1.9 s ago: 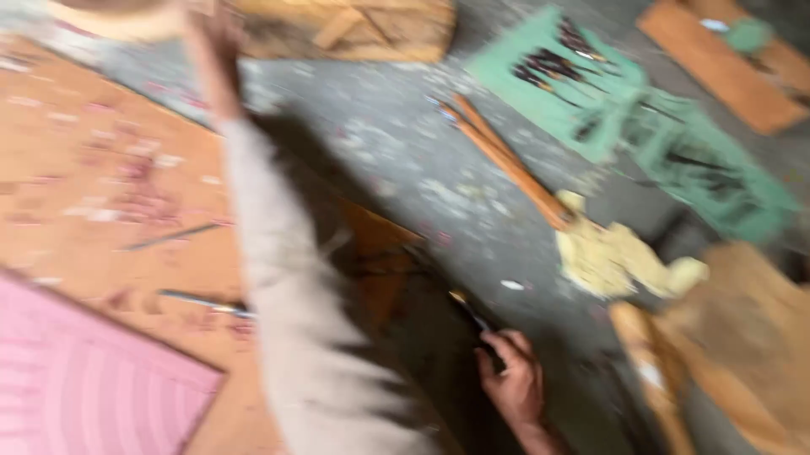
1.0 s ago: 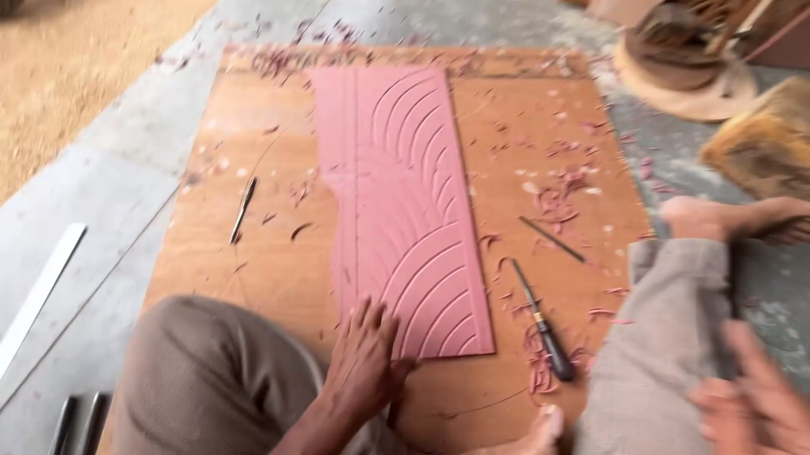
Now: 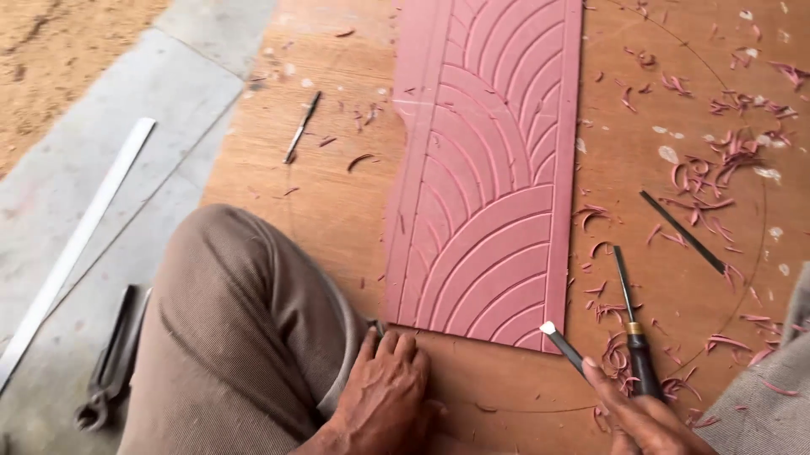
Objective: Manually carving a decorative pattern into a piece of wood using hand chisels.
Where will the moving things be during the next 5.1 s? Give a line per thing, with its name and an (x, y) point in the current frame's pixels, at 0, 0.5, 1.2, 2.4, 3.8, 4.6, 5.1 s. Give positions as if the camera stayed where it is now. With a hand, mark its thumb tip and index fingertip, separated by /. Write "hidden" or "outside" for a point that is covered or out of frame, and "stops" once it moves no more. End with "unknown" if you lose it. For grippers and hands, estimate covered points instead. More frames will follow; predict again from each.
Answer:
wide flat chisel with a dark handle: (614, 394) (486, 399) (477, 386) (469, 374) (463, 356) (471, 348) (469, 338)
left hand: (448, 404)/(420, 337) (407, 370)/(371, 350) (415, 340)/(347, 259) (416, 330)/(352, 257) (404, 301)/(341, 253) (404, 293)/(340, 252) (402, 289)/(341, 253)
right hand: (613, 417)/(588, 364) (485, 406)/(461, 347) (476, 407)/(443, 348) (461, 389)/(440, 337) (439, 352)/(429, 311) (437, 335)/(430, 308) (442, 326)/(430, 298)

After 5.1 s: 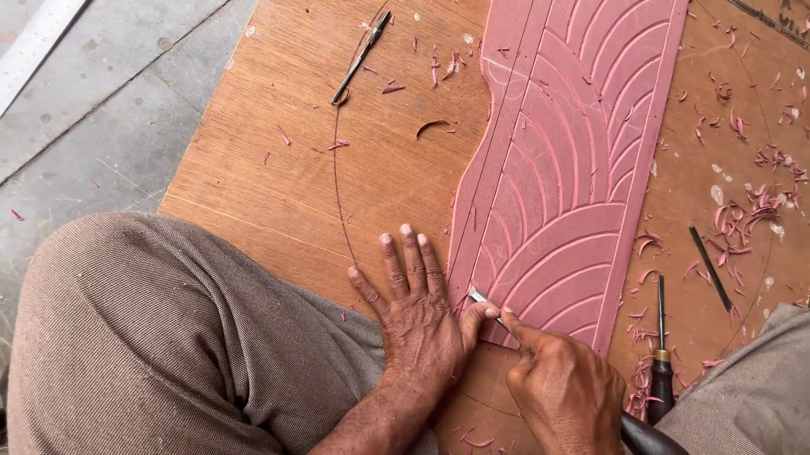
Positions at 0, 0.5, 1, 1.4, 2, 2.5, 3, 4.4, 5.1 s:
wide flat chisel with a dark handle: (567, 375) (605, 301) (611, 379) (567, 379) (569, 374) (577, 367) (582, 355) (619, 272) (594, 362)
left hand: (493, 302)/(420, 239) (497, 304)/(412, 238) (458, 272)/(381, 217) (522, 312)/(449, 215) unknown
right hand: (534, 354)/(512, 313) (557, 300)/(522, 286) (569, 345)/(558, 305) (534, 366)/(522, 312) (536, 358)/(521, 303) (543, 343)/(523, 300) (540, 329)/(522, 293) (566, 270)/(532, 254) (561, 342)/(532, 292)

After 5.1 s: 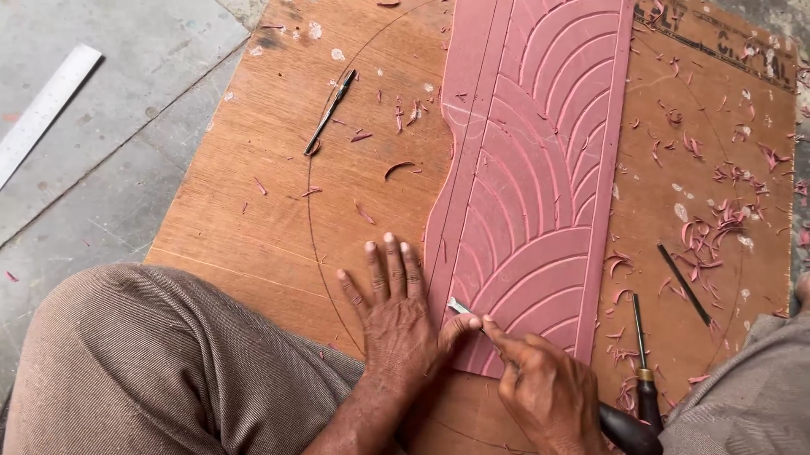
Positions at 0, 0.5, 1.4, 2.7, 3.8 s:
wide flat chisel with a dark handle: (549, 375) (564, 332) (535, 393) (542, 337) (521, 371)
left hand: (482, 319)/(403, 246) (474, 299)/(396, 243) (472, 341)/(401, 256) (456, 303)/(391, 248) (470, 302)/(406, 227)
right hand: (519, 359)/(490, 313) (524, 320)/(489, 297) (498, 373)/(476, 322) (469, 311)/(465, 305) (492, 357)/(478, 303)

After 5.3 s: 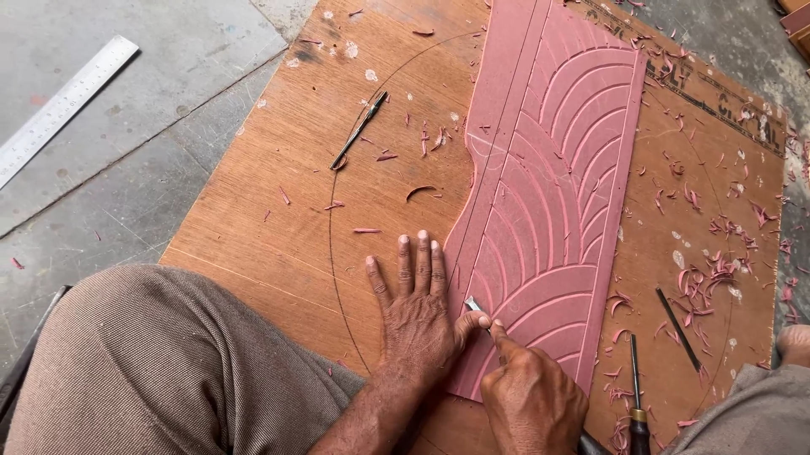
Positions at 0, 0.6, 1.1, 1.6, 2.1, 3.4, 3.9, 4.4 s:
wide flat chisel with a dark handle: (542, 385) (548, 379) (555, 370) (578, 334) (614, 320) (564, 371) (568, 361) (570, 353)
left hand: (490, 316)/(432, 244) (489, 306)/(427, 239) (489, 298)/(423, 237) (489, 288)/(417, 236) (501, 321)/(411, 228) (513, 298)/(454, 215) (509, 287)/(454, 212) (507, 280)/(451, 209)
right hand: (515, 367)/(498, 327) (515, 352)/(500, 318) (516, 344)/(504, 313) (537, 315)/(514, 293) (562, 300)/(542, 277) (539, 354)/(522, 300) (535, 335)/(522, 300) (532, 325)/(518, 294)

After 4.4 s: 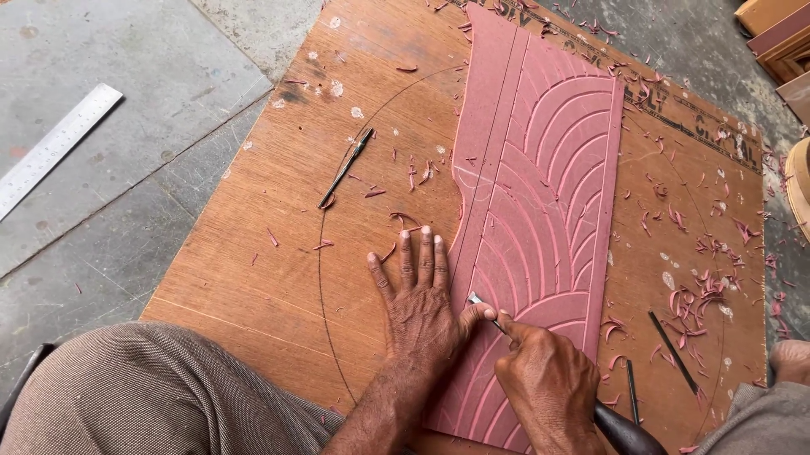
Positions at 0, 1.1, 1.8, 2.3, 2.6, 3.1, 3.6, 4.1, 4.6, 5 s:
wide flat chisel with a dark handle: (559, 377) (555, 380) (558, 372) (550, 374) (547, 377) (550, 369) (558, 361) (564, 349) (580, 294) (578, 341)
left hand: (493, 306)/(435, 237) (492, 316)/(431, 240) (491, 307)/(428, 237) (492, 311)/(430, 238) (492, 313)/(431, 238) (490, 303)/(426, 235) (488, 294)/(420, 234) (486, 286)/(411, 234) (488, 277)/(402, 231) (442, 256)/(374, 215)
right hand: (520, 349)/(506, 318) (520, 366)/(503, 324) (518, 349)/(504, 320) (515, 354)/(501, 320) (516, 358)/(501, 324) (514, 349)/(501, 317) (515, 335)/(506, 313) (518, 324)/(512, 309) (536, 287)/(513, 275) (539, 311)/(528, 289)

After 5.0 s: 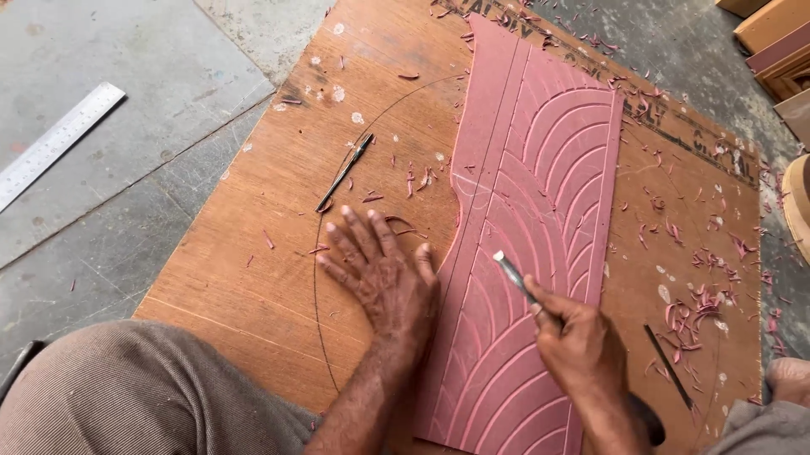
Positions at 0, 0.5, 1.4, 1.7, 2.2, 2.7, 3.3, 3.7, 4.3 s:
wide flat chisel with a dark handle: (572, 344) (556, 366) (570, 349) (546, 367) (551, 363) (554, 356) (559, 352) (559, 345) (568, 333)
left hand: (441, 259)/(376, 216) (500, 300)/(418, 230) (505, 319)/(436, 222) (506, 303)/(442, 220) (502, 295)/(442, 218) (503, 286)/(440, 215) (501, 284)/(439, 214) (501, 277)/(436, 211) (499, 267)/(430, 208)
right hand: (534, 314)/(524, 292) (526, 344)/(505, 307) (529, 321)/(523, 297) (516, 340)/(511, 310) (517, 339)/(512, 308) (522, 330)/(513, 304) (523, 323)/(514, 298) (521, 317)/(514, 294) (516, 298)/(514, 286)

